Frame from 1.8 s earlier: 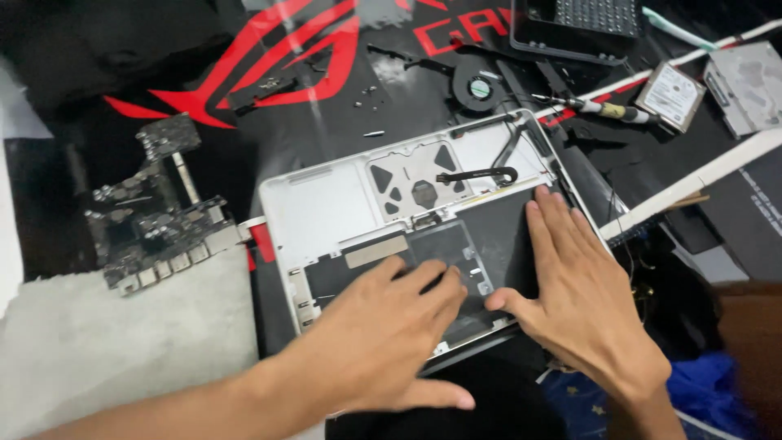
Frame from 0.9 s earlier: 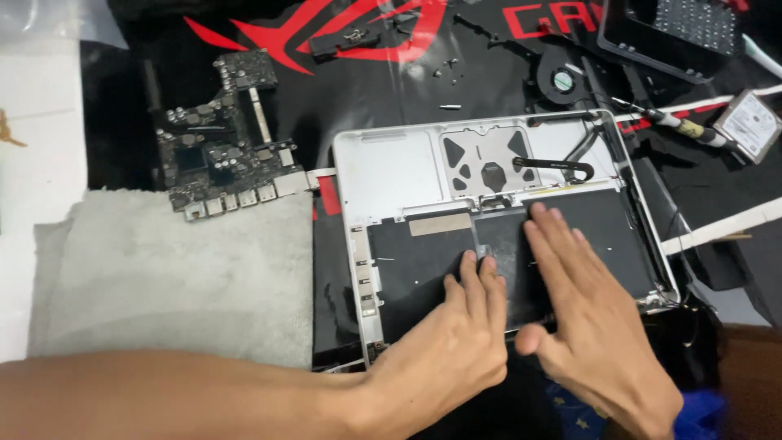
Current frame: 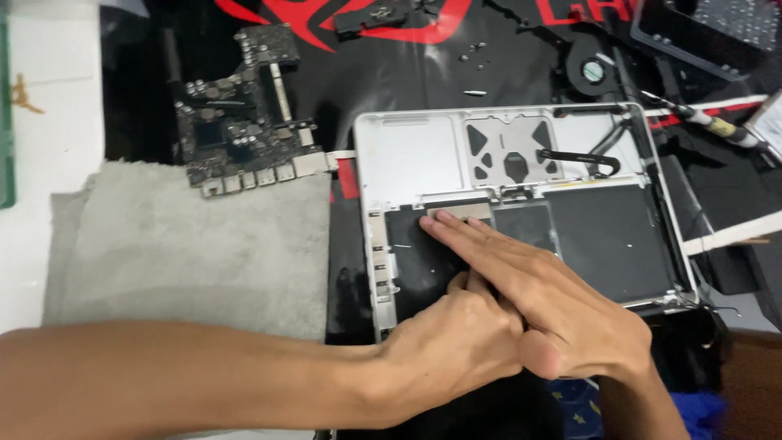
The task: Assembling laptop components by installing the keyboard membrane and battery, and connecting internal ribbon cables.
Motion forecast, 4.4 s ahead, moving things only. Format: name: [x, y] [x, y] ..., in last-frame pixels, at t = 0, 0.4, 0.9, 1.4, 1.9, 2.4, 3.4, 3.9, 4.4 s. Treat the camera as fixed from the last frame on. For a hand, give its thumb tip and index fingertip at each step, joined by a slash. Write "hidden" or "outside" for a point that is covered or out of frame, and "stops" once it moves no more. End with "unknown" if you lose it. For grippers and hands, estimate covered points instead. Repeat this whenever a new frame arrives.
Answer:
black keyboard membrane sheet: [535, 249] [528, 253] [554, 257] [553, 257] [553, 258] [558, 263] [557, 280] [542, 282] [542, 280]
left hand: [499, 313]/[495, 304] [474, 297]/[517, 265] [530, 278]/[502, 271] [531, 282]/[524, 267] [542, 298]/[581, 257] [546, 307]/[587, 241] [642, 247]/[672, 214] [646, 249]/[682, 216] [648, 252]/[680, 217]
right hand: [552, 363]/[434, 229] [654, 290]/[606, 186] [575, 312]/[602, 197] [599, 299]/[606, 195] [589, 280]/[642, 187] [568, 380]/[634, 271] [565, 347]/[636, 275] [558, 349]/[631, 279] [561, 350]/[633, 281]

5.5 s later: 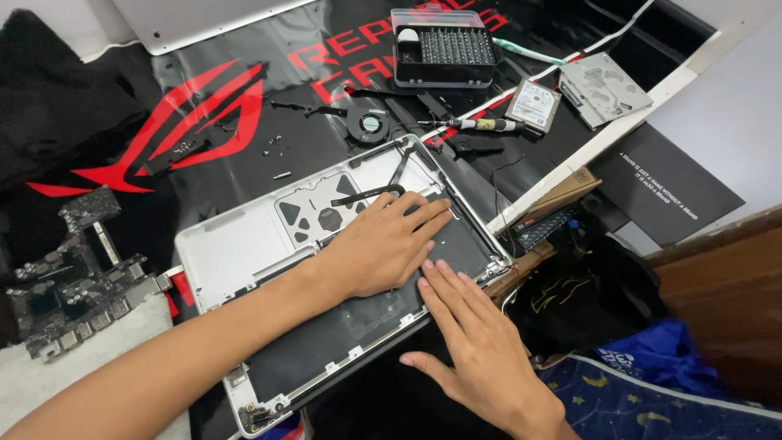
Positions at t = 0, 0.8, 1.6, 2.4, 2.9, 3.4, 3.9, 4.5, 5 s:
black keyboard membrane sheet: [359, 307] [362, 269] [363, 269] [366, 275] [368, 277] [366, 277] [367, 277] [358, 276] [362, 284]
left hand: [436, 247]/[449, 213] [409, 353]/[399, 276] [384, 380]/[373, 291] [345, 350]/[356, 298] [343, 353]/[355, 299] [343, 351]/[357, 297] [343, 351]/[357, 297] [323, 355]/[356, 304] [342, 352]/[360, 296]
right hand: [399, 357]/[419, 278] [402, 349]/[418, 276] [400, 328]/[401, 274] [403, 337]/[399, 275] [401, 335]/[399, 274] [402, 338]/[399, 274] [400, 336]/[399, 274] [362, 366]/[370, 261] [379, 283]/[400, 219]

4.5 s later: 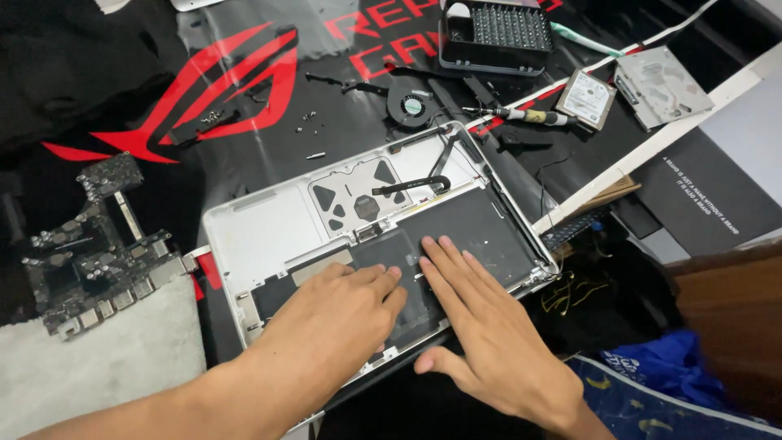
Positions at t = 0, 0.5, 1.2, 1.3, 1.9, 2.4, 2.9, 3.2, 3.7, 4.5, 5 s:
black keyboard membrane sheet: [400, 269] [402, 277] [404, 277] [404, 276] [399, 279] [398, 279] [395, 282] [393, 284] [397, 277] [388, 291] [389, 287]
left hand: [355, 347]/[392, 298] [372, 346]/[396, 289] [372, 352]/[391, 290] [372, 352]/[389, 291] [353, 336]/[373, 272] [355, 333]/[381, 260] [355, 335]/[376, 267] [357, 335]/[374, 274] [354, 334]/[380, 263] [375, 257]/[353, 228] [365, 225]/[359, 231]
right hand: [408, 368]/[419, 256] [427, 280]/[451, 212] [429, 275]/[449, 216] [429, 276]/[449, 216] [427, 278]/[448, 216] [423, 277]/[443, 215] [435, 268]/[445, 218] [425, 259]/[455, 210] [411, 275]/[411, 238] [403, 281]/[400, 249] [405, 279]/[406, 248]

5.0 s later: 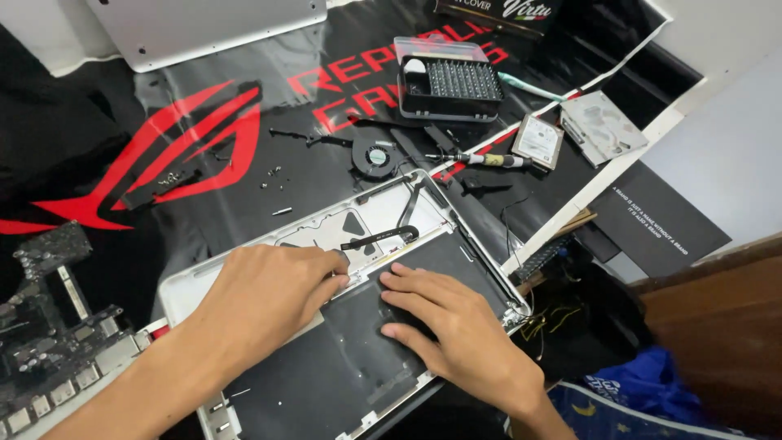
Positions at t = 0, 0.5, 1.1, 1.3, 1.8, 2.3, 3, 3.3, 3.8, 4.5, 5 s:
black keyboard membrane sheet: [367, 340] [369, 338] [366, 350] [364, 354] [363, 349] [363, 344] [338, 358] [342, 353] [336, 353] [327, 356] [325, 355]
left hand: [339, 277]/[333, 282] [317, 294]/[314, 296] [340, 302]/[310, 287] [332, 285]/[313, 293] [335, 286]/[320, 281] [298, 335]/[290, 277] [269, 358]/[276, 296] [269, 364]/[283, 289] [279, 356]/[271, 298] [282, 350]/[259, 315] [263, 324]/[256, 319]
right hand: [382, 331]/[381, 298] [373, 311]/[356, 289] [371, 316]/[351, 279] [366, 320]/[343, 281] [368, 312]/[356, 291] [371, 322]/[349, 293] outside/[231, 428] [336, 397]/[242, 423] [327, 414]/outside [262, 435]/[211, 434] [256, 439]/[219, 435]

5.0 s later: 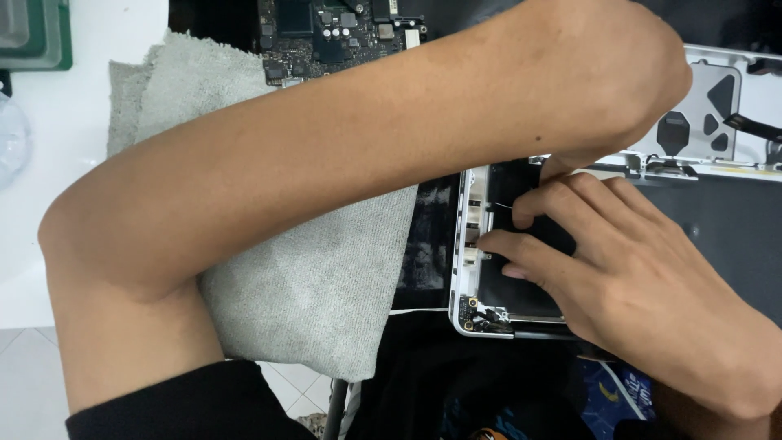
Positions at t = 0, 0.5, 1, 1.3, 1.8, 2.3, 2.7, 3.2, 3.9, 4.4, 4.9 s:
black keyboard membrane sheet: [674, 237] [673, 237] [672, 239] [674, 243] [674, 244] [669, 252] [667, 253] [665, 254] [676, 251] [666, 250] [683, 251]
left hand: [546, 147]/[563, 136] [547, 144]/[564, 133] [545, 164]/[546, 137] [545, 151]/[554, 130] [545, 183]/[554, 136] [518, 209]/[551, 135] [484, 210]/[626, 113] [498, 209]/[639, 91] [554, 219]/[674, 76] [540, 222]/[626, 110] [552, 221]/[629, 115]
right hand: [522, 265]/[491, 235] [513, 266]/[503, 242] [511, 265]/[500, 241] [487, 267]/[497, 245] [533, 278]/[532, 236] [590, 293]/[585, 236] [591, 292]/[585, 235] [585, 293]/[581, 236] [591, 290]/[588, 238] [716, 295]/[769, 206] [698, 287]/outside

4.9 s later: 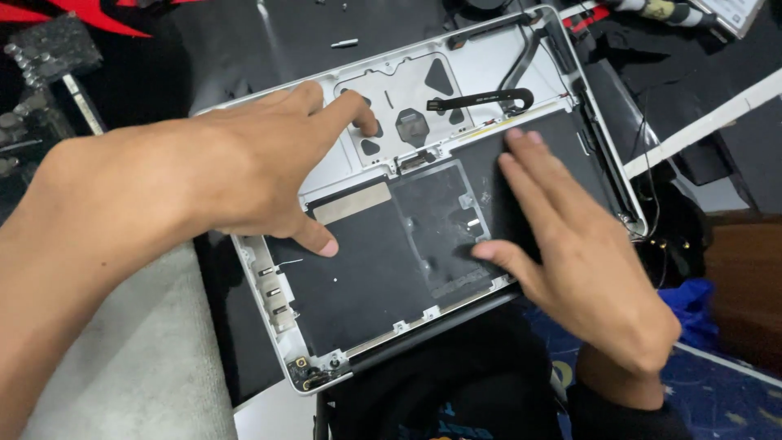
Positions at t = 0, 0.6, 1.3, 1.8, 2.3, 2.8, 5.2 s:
black keyboard membrane sheet: [446, 232] [467, 237] [481, 230] [479, 230] [482, 213] [480, 207] [469, 219]
left hand: [327, 260]/[357, 137] [456, 307]/[444, 226] [464, 298]/[460, 203] [456, 297]/[454, 211] [455, 319]/[459, 202] [461, 279]/[454, 200] [474, 264]/[442, 207]
right hand: [470, 257]/[503, 150] [482, 248]/[511, 152] [506, 327]/[517, 234] [512, 323]/[482, 267] [492, 297]/[472, 255] [495, 293]/[472, 257] [708, 342]/[621, 321]

